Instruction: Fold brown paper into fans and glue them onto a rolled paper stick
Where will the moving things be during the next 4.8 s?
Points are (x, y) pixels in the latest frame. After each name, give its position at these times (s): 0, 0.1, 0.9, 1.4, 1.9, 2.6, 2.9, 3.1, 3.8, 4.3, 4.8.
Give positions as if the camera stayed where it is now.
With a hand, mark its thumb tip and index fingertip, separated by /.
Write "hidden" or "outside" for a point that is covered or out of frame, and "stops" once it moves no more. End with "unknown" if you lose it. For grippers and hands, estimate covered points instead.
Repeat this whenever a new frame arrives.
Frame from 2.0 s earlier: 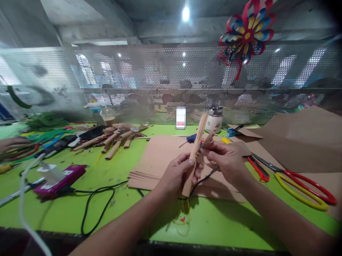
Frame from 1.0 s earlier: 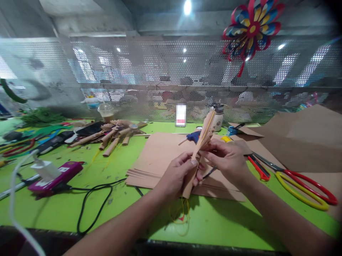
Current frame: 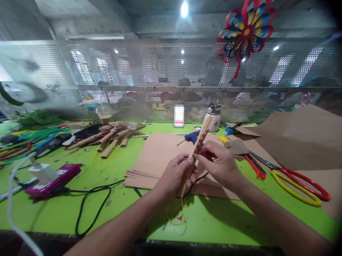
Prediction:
left hand: (195, 158)/(197, 160) (195, 159)/(196, 160) (190, 155)/(193, 162) (190, 155)/(191, 160) (187, 154)/(190, 162) (193, 157)/(196, 163) (193, 158)/(196, 162) (192, 159)/(196, 160) (187, 154)/(190, 158) (189, 156)/(192, 160) (190, 157)/(193, 162)
right hand: (198, 154)/(199, 158) (197, 155)/(199, 159) (202, 157)/(203, 163) (202, 158)/(202, 164) (201, 158)/(202, 163) (197, 159)/(202, 169) (197, 159)/(204, 170) (197, 160)/(202, 170) (205, 154)/(210, 164) stops

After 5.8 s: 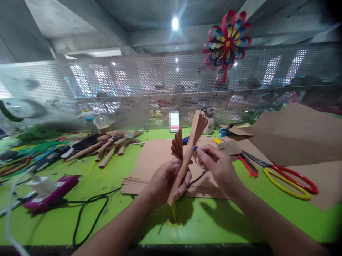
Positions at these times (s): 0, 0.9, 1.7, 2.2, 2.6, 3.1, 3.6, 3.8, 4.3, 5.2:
rolled paper stick with pleated fan tail: (187, 157) (195, 158) (177, 150) (172, 148) (172, 145) (170, 143) (177, 143) (179, 143) (179, 143) (180, 145)
blue hot glue gun: (187, 142) (187, 142) (187, 142) (187, 142) (183, 142) (198, 124) (205, 148) (204, 147) (202, 148) (201, 148)
left hand: (181, 167)/(187, 168) (195, 171)/(195, 170) (179, 154)/(185, 158) (175, 151)/(180, 153) (176, 152)/(181, 153) (173, 151)/(177, 154) (175, 153)/(184, 155) (177, 153)/(186, 156) (181, 156)/(187, 158) (182, 157)/(187, 161)
right hand: (199, 152)/(197, 158) (198, 151)/(198, 152) (198, 149)/(199, 154) (213, 136)/(213, 140) (183, 139)/(185, 136) (201, 132)/(199, 132) (220, 154)/(208, 161) (220, 157)/(208, 163) (216, 157)/(206, 164) (216, 155)/(213, 169)

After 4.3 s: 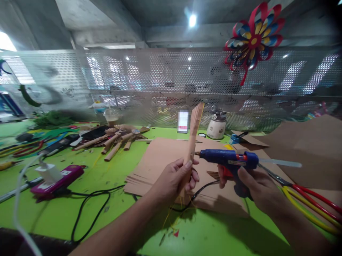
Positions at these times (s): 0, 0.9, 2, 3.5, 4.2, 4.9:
right hand: (235, 169)/(220, 175) (234, 167)/(228, 181) (232, 168)/(224, 180) (231, 167)/(225, 179) (232, 168)/(226, 180) (231, 169)/(228, 185)

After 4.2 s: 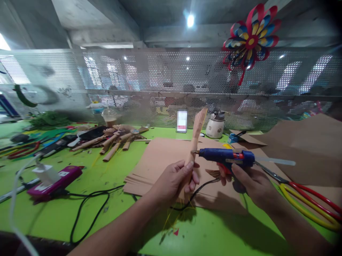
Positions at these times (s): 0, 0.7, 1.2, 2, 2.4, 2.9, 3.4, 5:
rolled paper stick with pleated fan tail: (193, 148) (194, 149) (194, 149) (194, 149) (194, 149) (195, 149) (194, 149) (177, 147)
blue hot glue gun: (228, 159) (228, 162) (228, 163) (228, 163) (227, 163) (229, 163) (231, 163) (191, 148)
left hand: (194, 162)/(198, 169) (194, 162)/(199, 169) (194, 162)/(199, 168) (195, 163)/(199, 169) (195, 163)/(199, 168) (195, 162)/(199, 168) (194, 162)/(199, 168) (181, 153)/(186, 153)
right hand: (230, 166)/(225, 179) (230, 168)/(227, 183) (230, 169)/(225, 182) (229, 171)/(227, 182) (230, 171)/(229, 184) (230, 170)/(228, 184) (231, 170)/(228, 181) (194, 153)/(196, 147)

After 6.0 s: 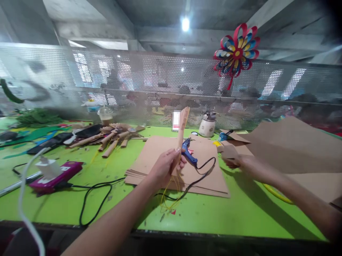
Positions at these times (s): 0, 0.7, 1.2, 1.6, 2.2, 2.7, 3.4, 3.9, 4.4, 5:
rolled paper stick with pleated fan tail: (179, 144) (189, 149) stops
small pleated brown paper fan: hidden (202, 141) (201, 144) (198, 143) (198, 143) (196, 144) (192, 147) (196, 146) (197, 147) (200, 148)
left hand: (182, 149)/(187, 152) (191, 156)/(192, 161) (191, 156)/(193, 162) (190, 155)/(193, 162) (191, 155)/(193, 163) (191, 155)/(190, 165) (189, 155)/(186, 165) (189, 155)/(185, 164) (187, 156)/(184, 163) (189, 159)/(186, 163)

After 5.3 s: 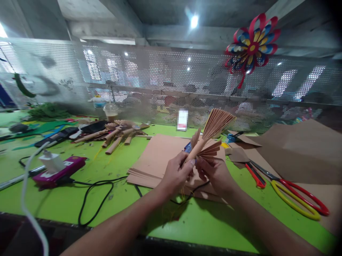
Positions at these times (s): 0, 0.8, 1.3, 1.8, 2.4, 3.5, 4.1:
rolled paper stick with pleated fan tail: (196, 150) (197, 146) (187, 144) (190, 145) (200, 151) stops
small pleated brown paper fan: (210, 150) (208, 147) (199, 136) (202, 137) (216, 144) (216, 146) (213, 144)
left hand: (195, 160)/(194, 165) (191, 154)/(194, 164) (193, 159)/(190, 156) (196, 159)/(191, 156) (203, 165)/(199, 168) stops
right hand: (198, 159)/(200, 171) (198, 158)/(203, 172) (195, 163)/(194, 168) (205, 154)/(201, 156) (211, 150)/(210, 154) (210, 150)/(207, 153) (210, 149)/(206, 152)

